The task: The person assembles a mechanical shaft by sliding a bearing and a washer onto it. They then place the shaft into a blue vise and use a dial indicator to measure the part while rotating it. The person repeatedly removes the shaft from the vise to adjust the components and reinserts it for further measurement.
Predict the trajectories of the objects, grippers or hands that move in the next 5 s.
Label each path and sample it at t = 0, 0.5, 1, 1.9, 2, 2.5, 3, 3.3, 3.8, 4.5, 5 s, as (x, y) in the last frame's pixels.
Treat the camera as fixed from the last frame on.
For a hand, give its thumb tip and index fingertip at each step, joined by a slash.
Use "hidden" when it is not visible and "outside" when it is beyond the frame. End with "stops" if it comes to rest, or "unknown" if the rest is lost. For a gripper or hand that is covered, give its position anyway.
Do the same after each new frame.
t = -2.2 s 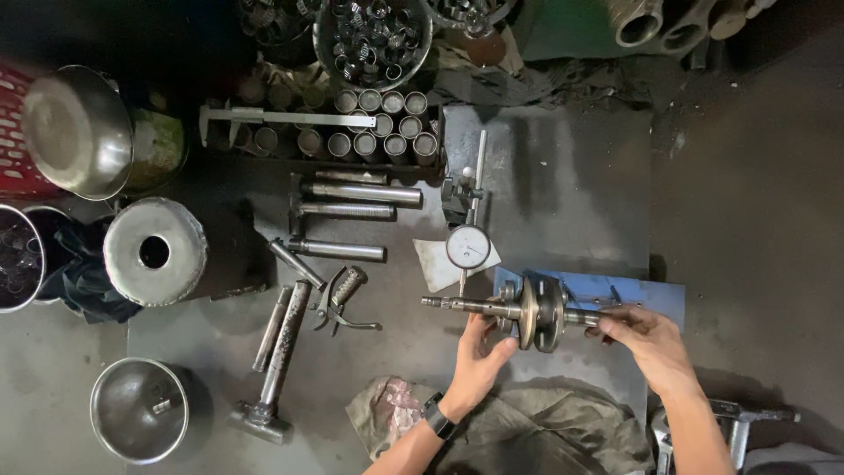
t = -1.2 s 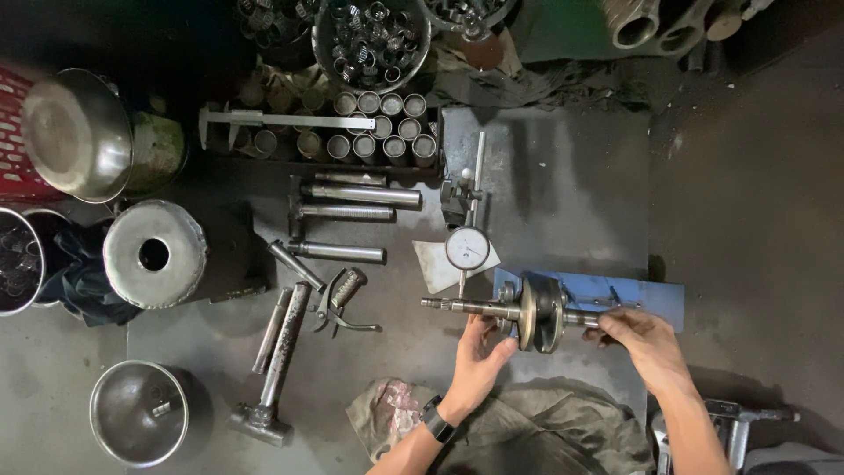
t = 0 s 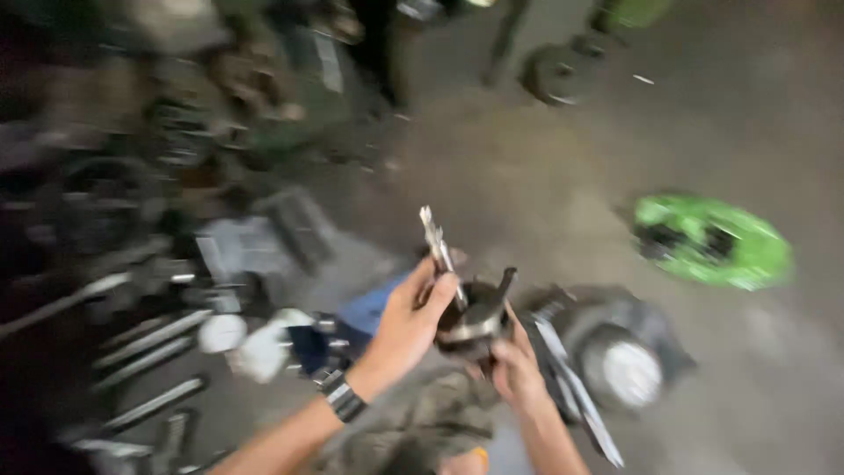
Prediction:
steel crankshaft with connecting rod: (471, 317) (815, 339) (611, 313) (307, 365) (310, 362) (324, 357) (344, 362) stops
left hand: (440, 278)/(443, 262) (417, 316)/(411, 288) (395, 342)/(394, 314) (278, 396)/(275, 382) (283, 392)/(281, 378) (299, 384)/(301, 375) (319, 394)/(303, 369) stops
right hand: (479, 348)/(479, 294) (752, 341)/outside (587, 334)/(634, 301) (348, 355)/(340, 331) (345, 354)/(338, 332) (353, 350)/(346, 329) (390, 326)/(399, 344) (397, 335)/(401, 340) (398, 324)/(406, 340) (393, 323)/(400, 338) (396, 344)/(397, 336)

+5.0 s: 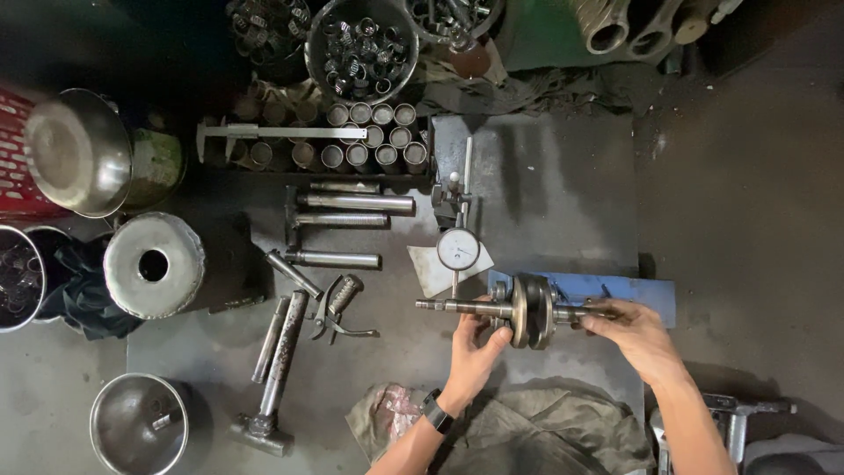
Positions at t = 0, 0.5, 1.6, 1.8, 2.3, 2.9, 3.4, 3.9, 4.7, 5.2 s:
left hand: (507, 332)/(494, 298) (507, 331)/(494, 299) (449, 219)/(444, 167) (443, 217)/(441, 164) (446, 211)/(442, 167) (446, 230)/(432, 176) (499, 324)/(484, 282) (515, 323)/(496, 284) (513, 320)/(497, 282) (500, 319)/(491, 282)
right hand: (587, 322)/(585, 313) (592, 307)/(584, 319) (620, 288)/(596, 288) (622, 290)/(597, 289) (613, 290)/(593, 296) (593, 311)/(589, 296) (593, 311)/(587, 311) (602, 300)/(590, 319) (597, 302)/(588, 305) (590, 318)/(590, 304)

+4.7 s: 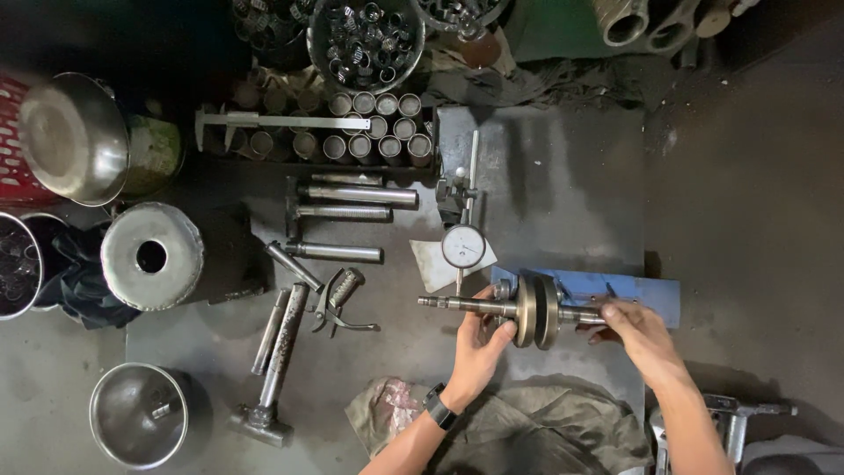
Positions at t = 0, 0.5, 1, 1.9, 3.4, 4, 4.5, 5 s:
steel crankshaft with connecting rod: (534, 311) (533, 308) (532, 312) (528, 310) (524, 310) (524, 310) (526, 311) (516, 305)
left hand: (512, 326)/(497, 286) (499, 324)/(490, 285) (452, 217)/(444, 170) (445, 215)/(435, 165) (443, 214)/(433, 166) (445, 211)/(433, 164) (440, 215)/(430, 165) (469, 318)/(474, 309)
right hand: (599, 307)/(590, 310) (591, 324)/(591, 309) (613, 299)/(590, 295) (586, 311)/(581, 319) (579, 329)/(580, 306) (585, 315)/(579, 309) (587, 316)/(582, 317) (578, 311)/(574, 315)

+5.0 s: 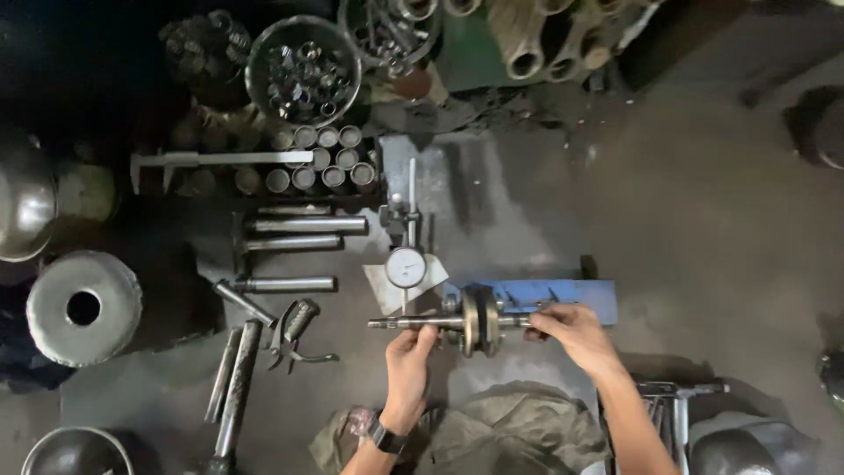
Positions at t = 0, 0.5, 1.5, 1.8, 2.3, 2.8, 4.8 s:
steel crankshaft with connecting rod: (477, 321) (522, 344) outside outside (638, 374) (491, 319) (493, 284)
round domed metal block: (732, 458) (732, 458) (732, 458) (732, 458) hidden hidden (842, 473)
left hand: (435, 337)/(439, 328) (468, 292)/(510, 296) (651, 331)/(653, 307) (628, 338)/(635, 314) (561, 353)/(567, 325) (436, 328)/(439, 310) unknown
right hand: (534, 320)/(532, 325) (580, 368)/(552, 359) outside outside (683, 452)/(736, 319) (543, 333)/(542, 308) outside

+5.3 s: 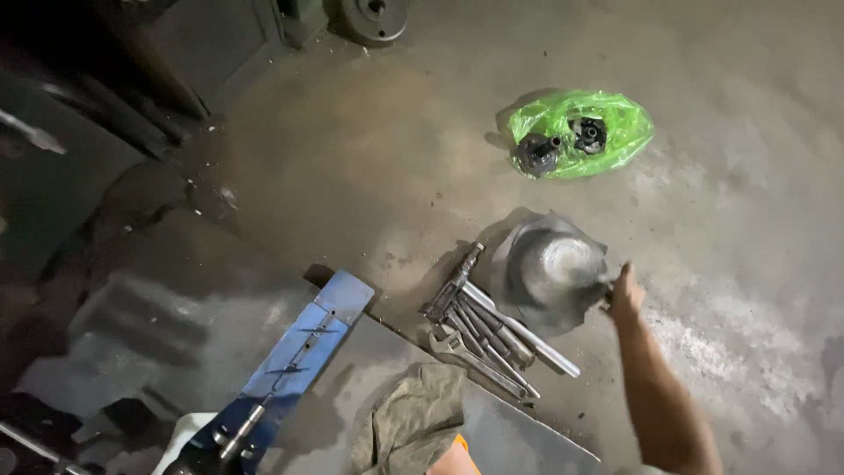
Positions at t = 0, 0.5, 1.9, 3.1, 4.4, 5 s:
steel crankshaft with connecting rod: (204, 462) (204, 462) outside outside outside outside
right hand: (639, 263)/(617, 278) (495, 276)/(488, 273) (292, 443)/(295, 442) (303, 417)/(326, 432) (292, 457)/(295, 446) outside

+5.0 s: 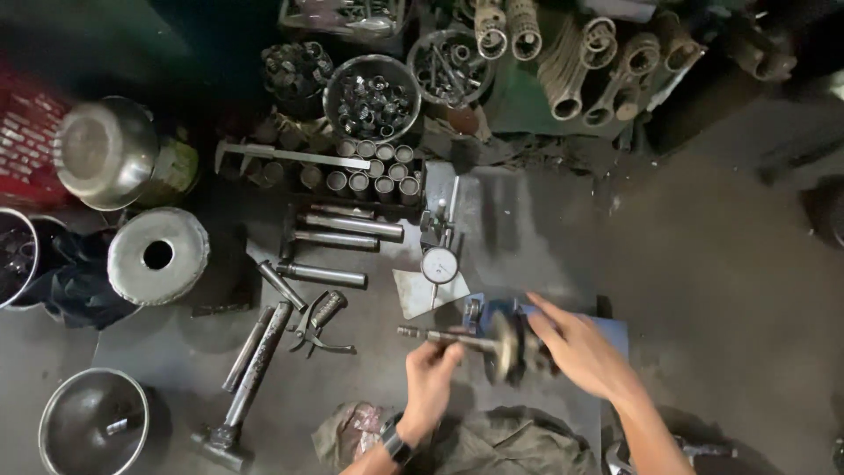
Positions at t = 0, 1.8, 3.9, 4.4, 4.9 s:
steel crankshaft with connecting rod: (508, 347) outside (155, 466) (211, 453) (310, 430)
metal-handled hammer: (245, 391) (217, 391) (145, 377) (247, 415) (232, 419)
left hand: (463, 348)/(466, 341) outside outside/(150, 471) unknown
right hand: (537, 322)/(536, 299) (228, 408)/(220, 371) (192, 379)/(171, 352) (231, 453)/(222, 449) (392, 410)/(407, 389)

